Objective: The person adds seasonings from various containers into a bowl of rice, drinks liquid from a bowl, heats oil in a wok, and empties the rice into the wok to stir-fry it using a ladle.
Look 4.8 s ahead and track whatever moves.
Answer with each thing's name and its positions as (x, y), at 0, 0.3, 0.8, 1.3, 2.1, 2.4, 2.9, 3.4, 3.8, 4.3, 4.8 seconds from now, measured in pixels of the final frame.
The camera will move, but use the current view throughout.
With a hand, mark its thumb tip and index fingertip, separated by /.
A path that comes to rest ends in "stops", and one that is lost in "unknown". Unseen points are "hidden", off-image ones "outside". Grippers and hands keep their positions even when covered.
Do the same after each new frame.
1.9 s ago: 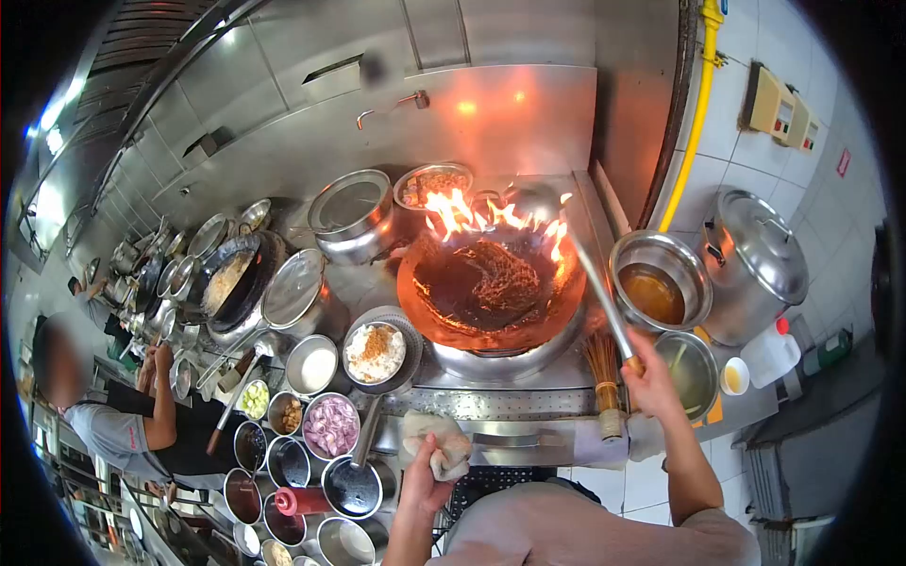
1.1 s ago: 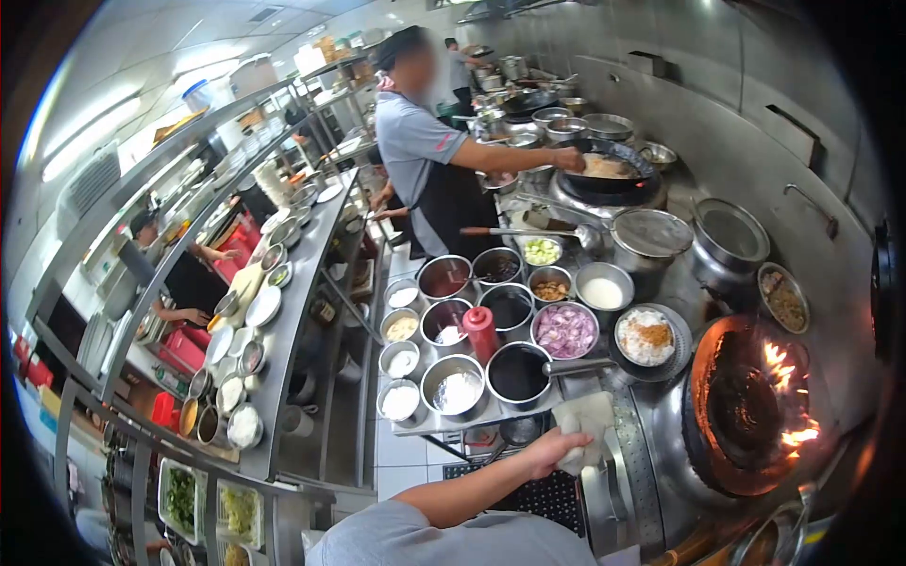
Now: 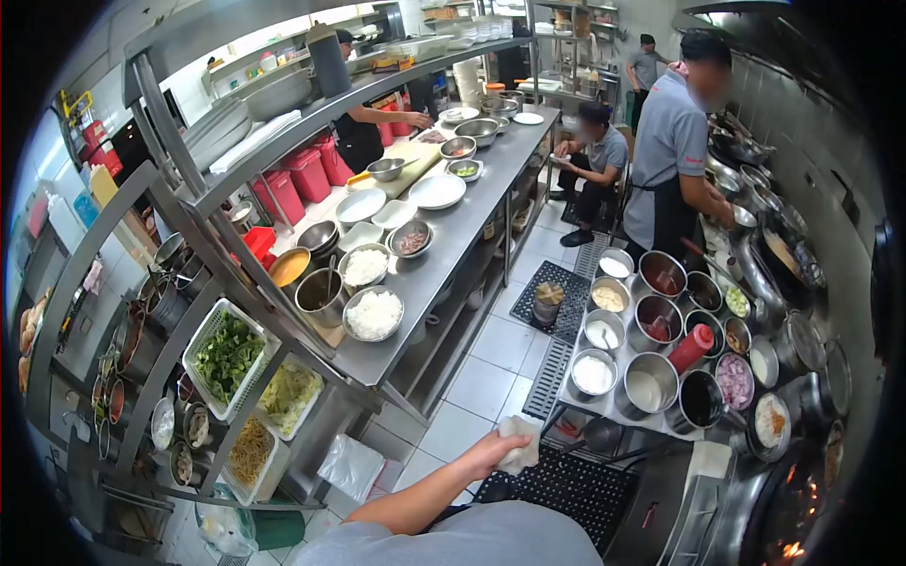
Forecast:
black wok: (787, 516) (787, 516) (787, 516) (790, 518) (807, 521) hidden hidden hidden hidden hidden (798, 506)
grey cloth: (518, 443) (564, 461) (717, 499) (764, 520) (798, 500) (798, 516) hidden hidden hidden (787, 539) (763, 525)
left hand: (532, 439)/(531, 435) (577, 454)/(579, 455) (737, 471)/(728, 493) (787, 505)/(772, 522) (800, 503)/(794, 514) (804, 514)/(797, 525) unknown
right hand: (583, 545)/(583, 544) (580, 554)/(578, 555) outside unknown

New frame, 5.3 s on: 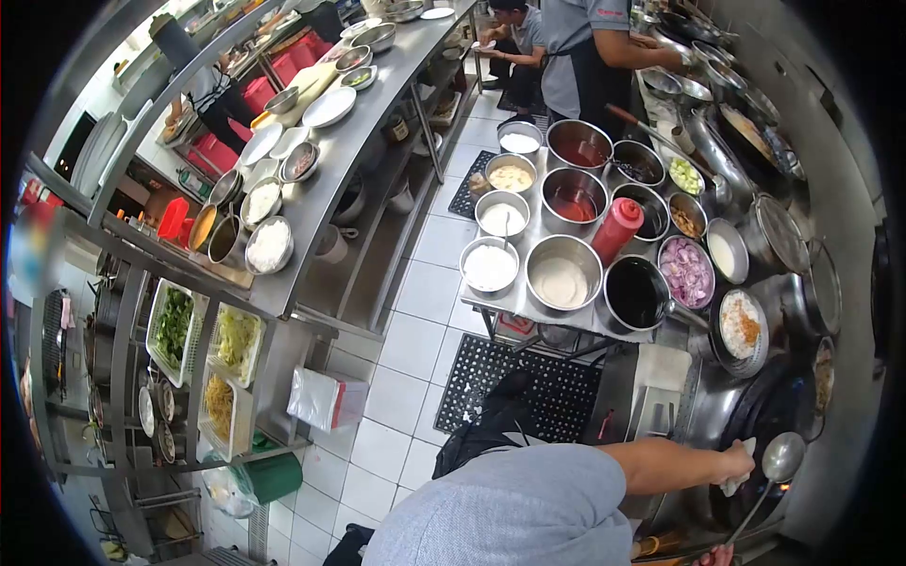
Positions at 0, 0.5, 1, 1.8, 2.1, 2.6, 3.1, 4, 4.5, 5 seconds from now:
black wok: (772, 439) (789, 449) (790, 455) (776, 452) (772, 449) (762, 447) stops
steel ladle with wooden handle: (753, 512) (751, 515) (745, 514) (758, 517) (752, 508) outside outside (755, 522) (751, 522) (753, 544)
grey cloth: (738, 466) (709, 422) (676, 378) stops
left hand: (745, 463)/(737, 445) (741, 451)/(730, 456) (679, 386)/(685, 369) (738, 490)/(742, 481) (739, 492)/(745, 483) (727, 369)/(731, 358) (726, 344)/(724, 338) (715, 340)/(714, 344) (708, 311)/(703, 309) (713, 304)/(712, 311)
right hand: (725, 554)/(717, 550) (715, 552)/(725, 541) (710, 541)/(718, 533) (719, 539)/(728, 537) (723, 529)/(728, 521) outside outside (701, 550)/(717, 550) (712, 547)/(723, 544) outside

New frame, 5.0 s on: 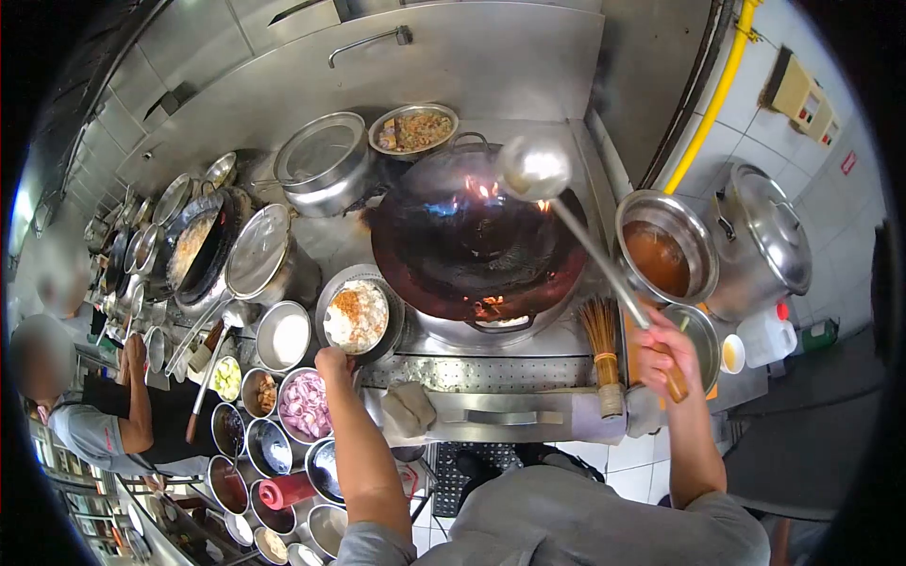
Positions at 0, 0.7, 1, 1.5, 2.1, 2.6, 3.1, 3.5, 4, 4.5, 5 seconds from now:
steel ladle with wooden handle: (602, 262) (665, 262) (541, 264) (579, 275) (621, 294) (645, 286) (562, 267) (546, 264) (541, 241) (531, 202) (562, 188)
small steel rice bowl: (355, 316) (335, 305) (366, 245) (458, 221) (450, 226) (441, 196) (299, 288) outside outside hidden hidden
seasoned white rice: (355, 314) (341, 299) (368, 240) (451, 217) (470, 211) (526, 239) (476, 251) (476, 251) (476, 251) (477, 251) (492, 254)
left hand: (337, 348)/(344, 347) (330, 343)/(331, 340) (355, 289)/(353, 286) (441, 251)/(442, 244) (426, 247)/(429, 247) (424, 223)/(420, 223) (311, 348)/(309, 356) outside outside (428, 478)/(404, 452) (535, 352)/(524, 353)
right hand: (657, 329)/(640, 306) (683, 383)/(691, 340) (607, 385)/(602, 327) (625, 367)/(611, 316) (677, 341)/(667, 327) (699, 353)/(673, 319) (629, 329)/(614, 290) (586, 267)/(570, 271) (533, 190)/(542, 184) (543, 90)/(559, 122) (570, 70)/(584, 96)

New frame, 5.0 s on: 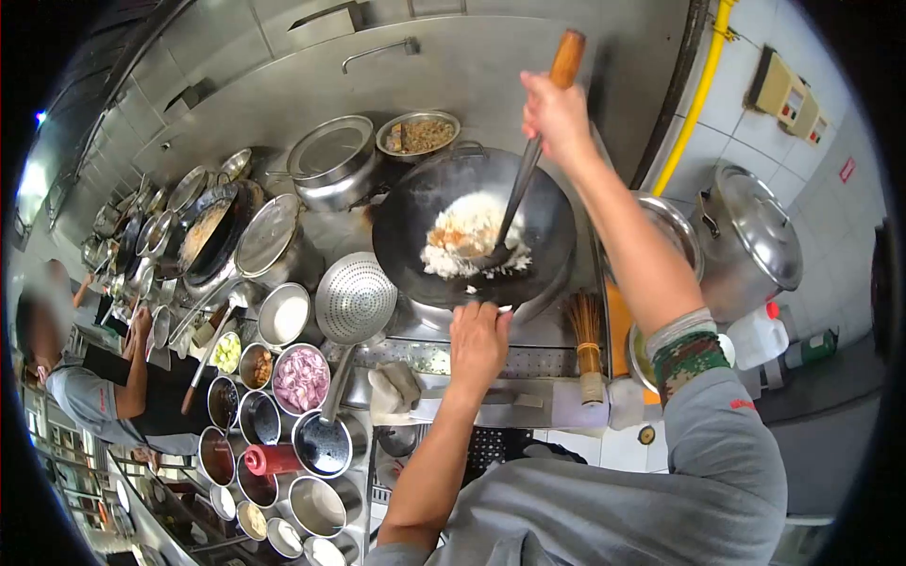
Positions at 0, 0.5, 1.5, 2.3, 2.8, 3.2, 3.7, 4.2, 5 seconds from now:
black wok: (474, 229) (469, 225) (468, 226) (472, 255) (467, 226) (469, 226) (472, 261) (466, 235) (473, 234)
steel ladle with wooden handle: (527, 170) (514, 166) (501, 145) (517, 170) (539, 141) (517, 159) (520, 175) (516, 187) (519, 164)
seasoned white rice: (474, 236) (462, 218) (461, 219) (458, 233) (451, 228) (465, 218) (455, 206) (452, 213) (465, 251)
left hand: (508, 324)/(499, 325) (487, 303)/(478, 302) (476, 309)/(467, 292) (490, 340)/(479, 335) (481, 312)/(472, 307) (482, 306)/(470, 290) (473, 372)/(465, 370) (466, 331)/(456, 326) (485, 319)/(475, 317)
right hand: (531, 70)/(544, 91) (534, 80)/(552, 107) (509, 70)/(527, 92) (517, 55)/(539, 79) (563, 43)/(587, 77) (527, 75)/(545, 95) (538, 73)/(563, 101) (552, 76)/(576, 109) (514, 58)/(527, 72)

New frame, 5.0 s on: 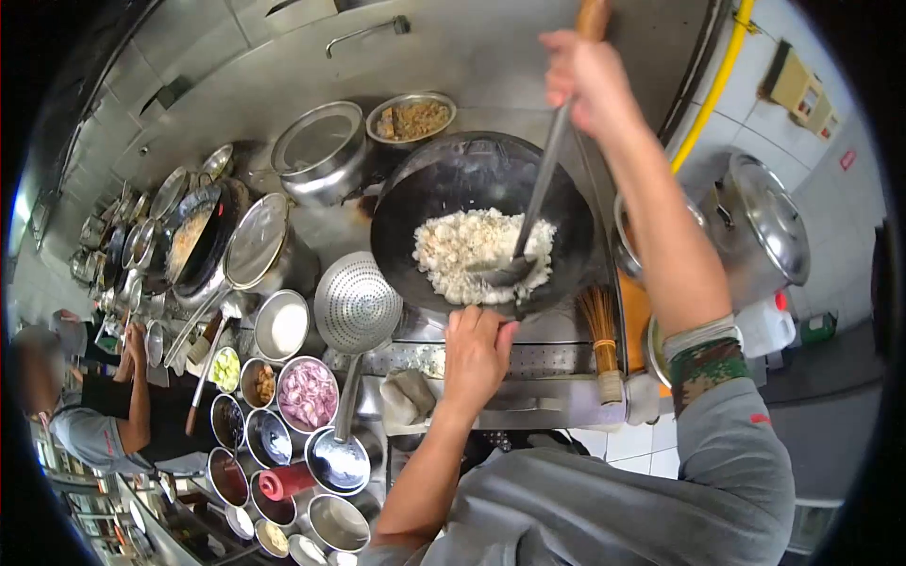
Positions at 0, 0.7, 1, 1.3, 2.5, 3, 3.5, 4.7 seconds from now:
black wok: (481, 228) (462, 247) (472, 218) (485, 214) (471, 214) (482, 229) (476, 262) (483, 245)
steel ladle with wooden handle: (549, 163) (539, 196) (527, 182) (523, 144) (572, 151) (551, 140) (553, 163) (576, 168)
seasoned white rice: (481, 255) (439, 223) (466, 223) (483, 212) (465, 214) (479, 224) (465, 228) (475, 241)
left hand: (509, 332)/(498, 331) (493, 358)/(483, 356) (498, 314)/(488, 304) (499, 318)/(488, 307) (500, 319)/(490, 311) (508, 337)/(498, 331) (512, 360)/(503, 356) (511, 329)/(500, 322)
right hand: (543, 39)/(560, 56) (560, 68)/(598, 114) (560, 84)/(581, 113) (536, 58)/(554, 80) (604, 66)/(624, 104) (558, 26)/(589, 51) (560, 34)/(589, 68) (586, 38)/(610, 62)

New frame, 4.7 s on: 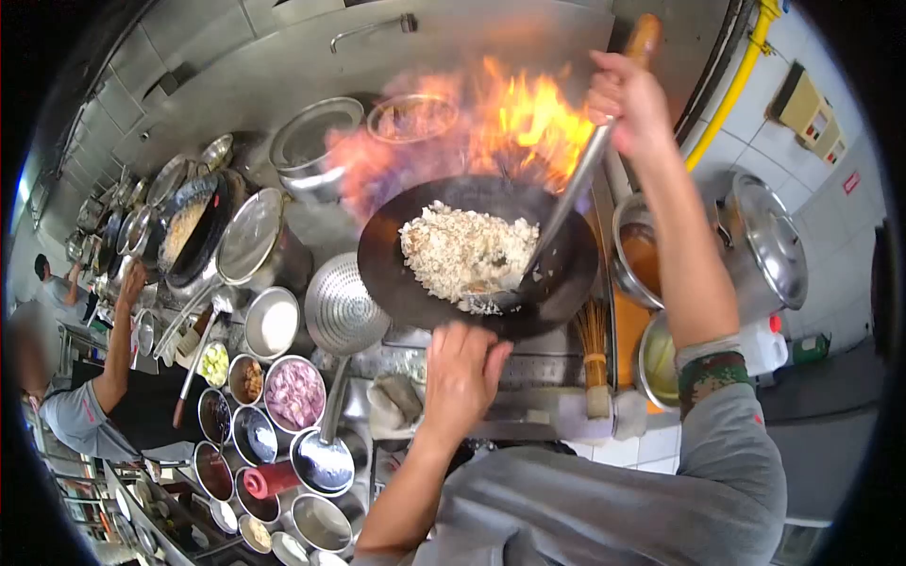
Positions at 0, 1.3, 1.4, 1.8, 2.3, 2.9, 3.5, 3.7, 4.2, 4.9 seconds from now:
black wok: (477, 258) (477, 224) (477, 229) (473, 273) (461, 246) (476, 226) (466, 268) (466, 234) (465, 223) (471, 219)
steel ladle with wooden handle: (578, 184) (516, 154) (527, 146) (570, 188) (570, 207) (525, 163) (556, 198) (534, 254) (510, 280) (549, 258)
seasoned white rice: (469, 255) (466, 222) (468, 231) (459, 211) (444, 231) (465, 228) (449, 231) (454, 206) (460, 222) (467, 223)
left hand: (501, 344)/(490, 337) (488, 342)/(475, 322) (489, 351)/(476, 337) (498, 407)/(489, 403) (483, 368)/(474, 364) (491, 339)/(480, 326) (498, 375)/(486, 371) (488, 376)/(479, 372) (487, 330)/(479, 317) (477, 338)/(462, 311)
right hand: (597, 50)/(620, 76) (543, 58)/(559, 79) (549, 41)/(567, 61) (598, 70)/(621, 107) (610, 73)/(639, 126) (558, 70)/(575, 98) (584, 78)/(608, 118) (563, 255)/(575, 277) (535, 310)/(526, 320) (610, 314)/(592, 270)

